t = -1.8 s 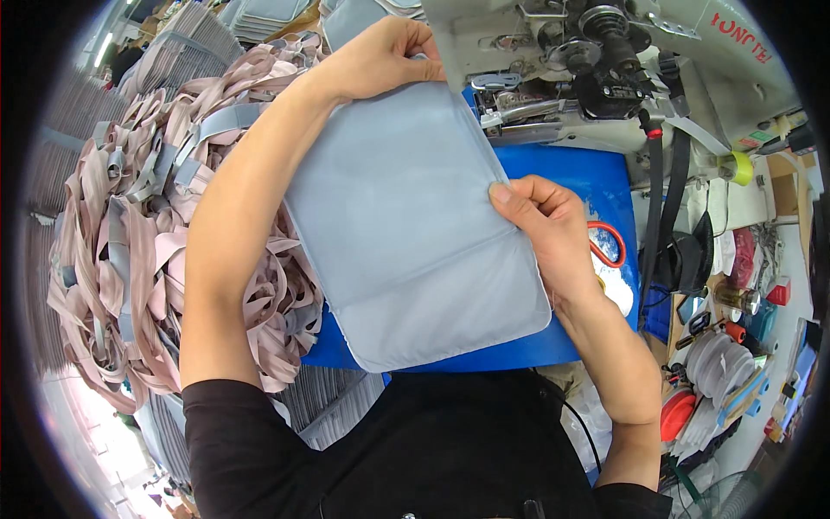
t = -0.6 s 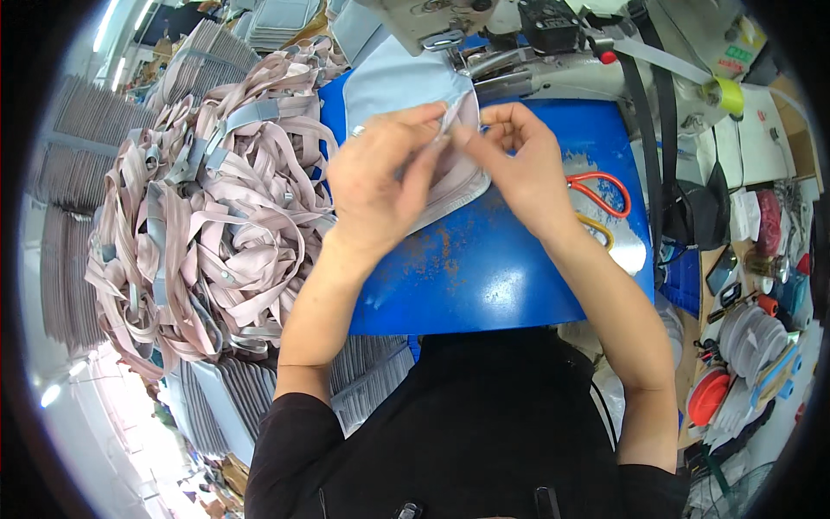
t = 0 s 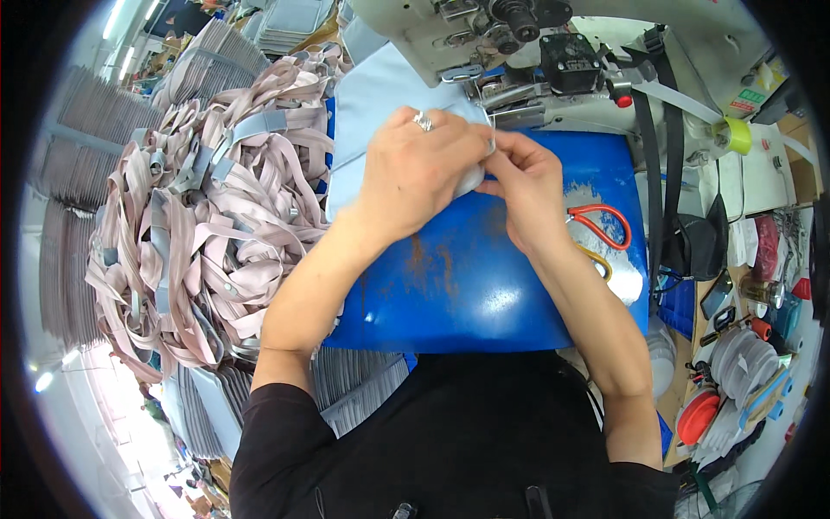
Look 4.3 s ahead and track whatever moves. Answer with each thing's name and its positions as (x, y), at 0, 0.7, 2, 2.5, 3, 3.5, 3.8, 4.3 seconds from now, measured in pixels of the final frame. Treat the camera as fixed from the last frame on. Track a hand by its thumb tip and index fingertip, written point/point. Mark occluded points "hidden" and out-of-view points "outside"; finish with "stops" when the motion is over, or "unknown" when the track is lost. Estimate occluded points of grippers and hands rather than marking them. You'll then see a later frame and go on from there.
light blue fabric pouch with pink gusset: (379, 110) (386, 90) (394, 124) (422, 154) (434, 198) (384, 167) (416, 169) (393, 141)
left hand: (464, 150)/(478, 144) (425, 116)/(431, 124) (457, 188)/(463, 139) (383, 124)/(445, 107) (416, 149)/(445, 122) (479, 165)/(486, 132) (466, 227)/(478, 204) (478, 181)/(486, 165)
right hand: (481, 141)/(475, 136) (485, 120)/(487, 121) (473, 146)/(471, 128) (477, 144)/(473, 127) (480, 134)/(474, 122) (487, 146)/(481, 128) (504, 200)/(496, 178) (489, 178)/(479, 165)

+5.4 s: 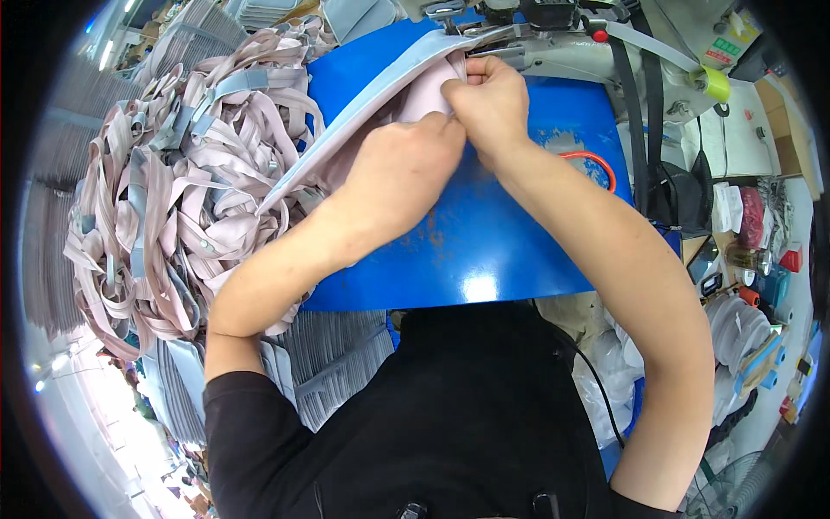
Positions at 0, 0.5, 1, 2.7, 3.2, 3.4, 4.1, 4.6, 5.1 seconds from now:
light blue fabric pouch with pink gusset: (376, 110) (383, 121) (386, 151) (387, 103) (385, 43) (394, 77) (395, 85) (312, 91) (334, 113)
left hand: (435, 158)/(447, 141) (364, 73)/(423, 51) (394, 78)/(407, 60) (469, 161)/(481, 145) (417, 86)/(449, 52) (349, 111)/(402, 59) (373, 72)/(418, 56) (425, 101)/(434, 69) (441, 101)/(452, 71)
right hand: (451, 85)/(456, 75) (460, 92)/(453, 75) (458, 73)/(451, 66) (482, 133)/(467, 120) (453, 71)/(453, 69) (443, 73)/(450, 69) (461, 81)/(458, 73) (461, 68)/(458, 66) (457, 91)/(459, 74)

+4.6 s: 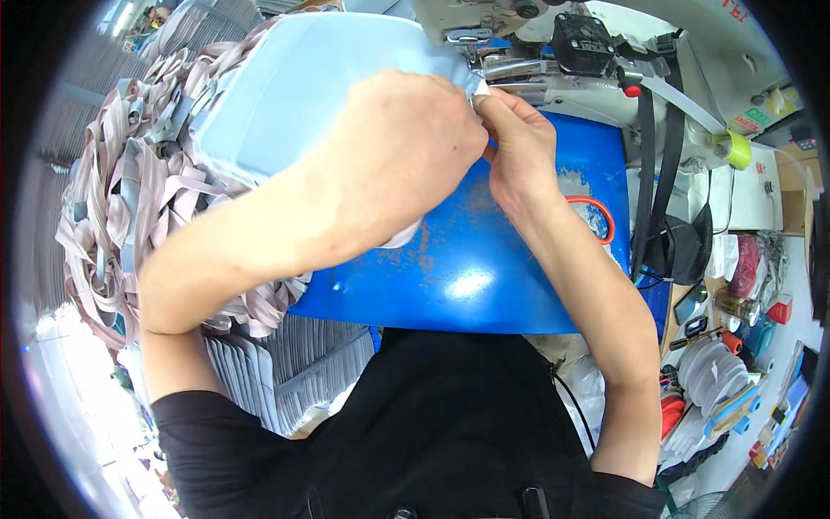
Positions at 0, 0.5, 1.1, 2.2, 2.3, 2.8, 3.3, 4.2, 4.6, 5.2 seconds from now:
light blue fabric pouch with pink gusset: (318, 104) (339, 131) (407, 176) (362, 133) (381, 127) (399, 148) (369, 123) (370, 68) (345, 73) (318, 124)
left hand: (436, 134)/(451, 99) (454, 136)/(470, 102) (419, 98)/(453, 71) (476, 153)/(480, 107) (466, 198)/(479, 141) (465, 213)/(479, 194) (466, 184)/(488, 171) (398, 109)/(470, 87) (410, 107)/(454, 95) (452, 111)/(462, 84)
right hand: (479, 97)/(477, 93) (471, 120)/(476, 100) (469, 145)/(472, 107) (478, 147)/(479, 116) (485, 188)/(484, 146) (496, 190)/(485, 173) (485, 165)/(478, 145) (456, 105)/(473, 92) (472, 117)/(474, 106) (475, 94)/(476, 98)

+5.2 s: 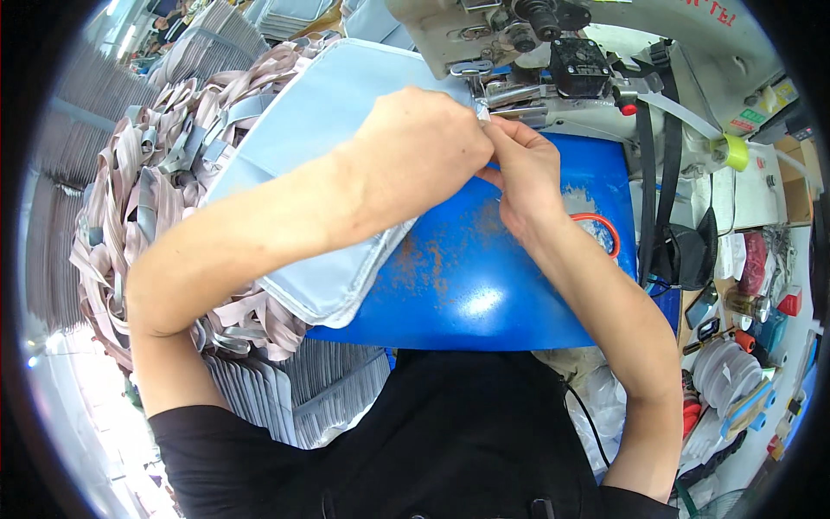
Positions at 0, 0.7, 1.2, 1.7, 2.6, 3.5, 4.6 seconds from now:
light blue fabric pouch with pink gusset: (331, 156) (448, 220) (431, 221) (408, 181) (409, 185) (378, 116) (385, 167)
scissors with red and yellow handles: (590, 231) (590, 231) (590, 231) (590, 231) (590, 231) (590, 231) (535, 241)
left hand: (458, 140)/(466, 112) (491, 157)/(483, 127) (355, 217)/(349, 189) (321, 167)/(322, 140) (342, 227)/(324, 185) (336, 172)/(318, 128) (353, 218)/(339, 196)
right hand: (478, 121)/(479, 123) (498, 140)/(491, 138) (503, 174)/(483, 155) (539, 128)/(521, 123) (516, 213)/(501, 191) unknown

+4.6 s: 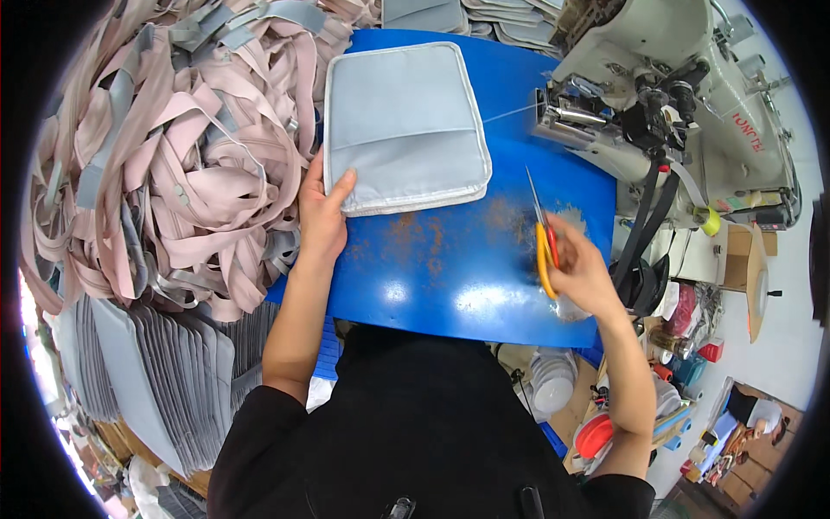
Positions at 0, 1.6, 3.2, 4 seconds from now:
scissors with red and yellow handles: (545, 243) (537, 207) (560, 253) (533, 203)
pink zipper strip with blue patch: hidden hidden (180, 304) (456, 148)
right hand: (542, 268)/(550, 225) (543, 223)/(547, 198) (361, 176)/(311, 136) (528, 232)/(545, 204)

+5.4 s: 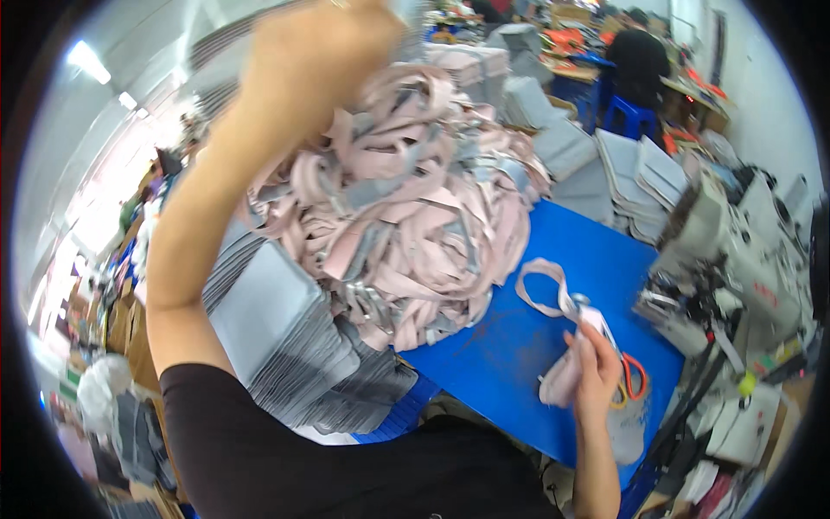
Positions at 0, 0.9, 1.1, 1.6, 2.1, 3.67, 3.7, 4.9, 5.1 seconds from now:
pink zipper strip with blue patch: (573, 331) (587, 350) (585, 348) (586, 343) (588, 338) hidden hidden hidden hidden
blue panel with grey mesh pocket: (407, 23) (546, 375) (546, 380) (549, 378) (552, 379) (569, 325) (569, 324) (581, 309) (583, 301)
left hand: (352, 67)/(374, 40) (576, 336)/(575, 316) (570, 330)/(565, 314) (565, 319)/(567, 315) (574, 313)/(573, 305) (627, 258)/(628, 256) (626, 257)/(629, 255) (654, 268)/(665, 261) (656, 265)/(668, 257)
right hand: (584, 344)/(584, 323) (577, 379)/(576, 374) (580, 377)/(587, 379) (586, 385)/(589, 368) (586, 379)/(586, 370) (625, 320)/(619, 312) (625, 319)/(619, 311) (636, 304)/(629, 303) (637, 301)/(631, 299)

